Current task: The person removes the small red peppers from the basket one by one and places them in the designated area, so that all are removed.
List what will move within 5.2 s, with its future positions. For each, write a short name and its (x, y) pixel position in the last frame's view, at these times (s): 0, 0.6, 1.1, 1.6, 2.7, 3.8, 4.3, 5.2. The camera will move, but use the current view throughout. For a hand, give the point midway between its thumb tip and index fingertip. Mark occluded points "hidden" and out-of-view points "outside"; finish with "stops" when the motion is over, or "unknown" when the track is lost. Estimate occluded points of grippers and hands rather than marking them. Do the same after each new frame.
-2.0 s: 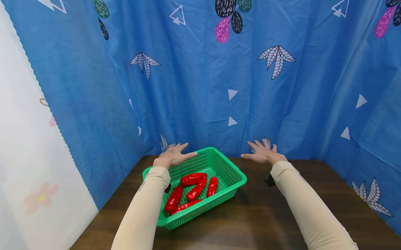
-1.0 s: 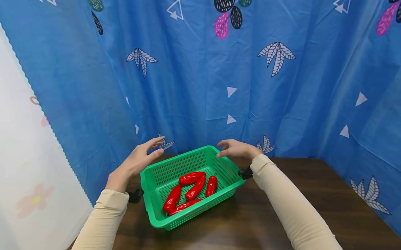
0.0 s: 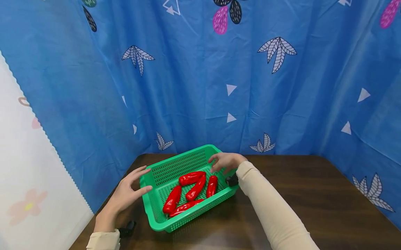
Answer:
small red pepper: (212, 186) (212, 186) (212, 186) (212, 186) (210, 190) (206, 188) (199, 181) (215, 172)
left hand: (149, 179) (151, 189) (150, 195) (149, 198) stops
right hand: (209, 169) (209, 172) (208, 176) (208, 180) (209, 183) (204, 176) (199, 166) (214, 156)

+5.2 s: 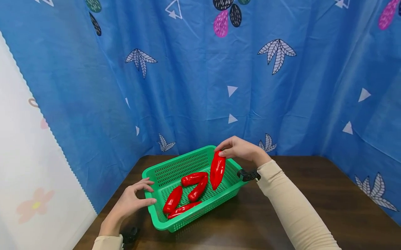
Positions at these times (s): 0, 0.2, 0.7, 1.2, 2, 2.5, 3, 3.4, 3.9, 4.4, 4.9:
small red pepper: (217, 170) (226, 171) (243, 178) (258, 194) (262, 223) (267, 227) (269, 225) (270, 224) (268, 231) stops
right hand: (217, 155) (225, 156) (242, 162) (256, 179) (257, 205) (261, 208) (263, 207) (263, 205) (266, 181) (244, 166) (221, 167)

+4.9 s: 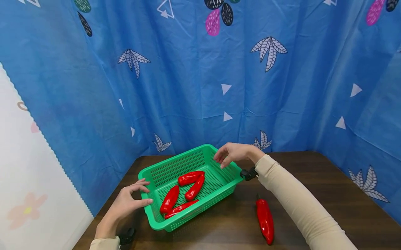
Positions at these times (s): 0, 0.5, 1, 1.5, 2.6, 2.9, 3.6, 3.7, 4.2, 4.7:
small red pepper: (195, 188) (195, 188) (195, 188) (195, 189) (199, 194) (199, 195) (198, 197) stops
right hand: (217, 165) (209, 172) (199, 177) (195, 182) (200, 192) (202, 194) (203, 199) (203, 199) (202, 198) (198, 195)

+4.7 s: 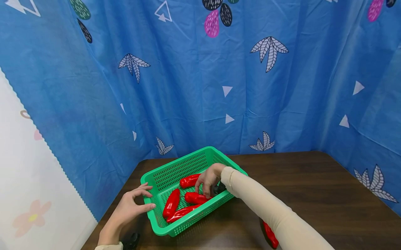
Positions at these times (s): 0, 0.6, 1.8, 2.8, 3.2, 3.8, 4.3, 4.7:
small red pepper: (199, 199) (195, 189) (201, 169) (234, 173) (254, 180) (275, 192) (282, 208) (287, 218)
right hand: (201, 198) (194, 190) (203, 172) (237, 176) (258, 180) (279, 194) (288, 210) (291, 219)

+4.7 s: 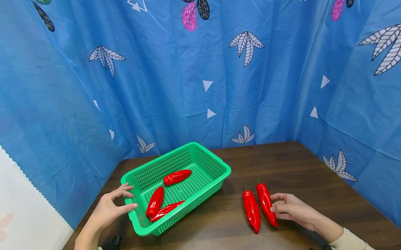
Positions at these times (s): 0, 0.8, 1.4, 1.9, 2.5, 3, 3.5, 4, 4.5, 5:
small red pepper: (267, 205) (265, 206) (264, 209) (265, 213) stops
right hand: (271, 206) (270, 209) (273, 212) (276, 208) (271, 183) (247, 169) (224, 160) (203, 157) (191, 155) (185, 157)

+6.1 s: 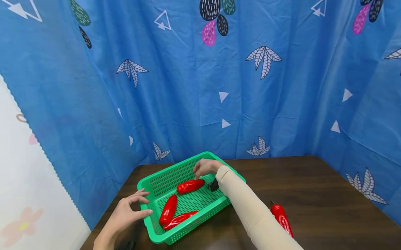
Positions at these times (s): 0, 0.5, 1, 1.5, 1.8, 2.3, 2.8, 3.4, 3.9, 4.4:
right hand: (192, 177) (193, 180) (196, 185) (198, 188) (198, 189) (200, 190) (197, 190) (192, 190) (190, 189) (192, 185)

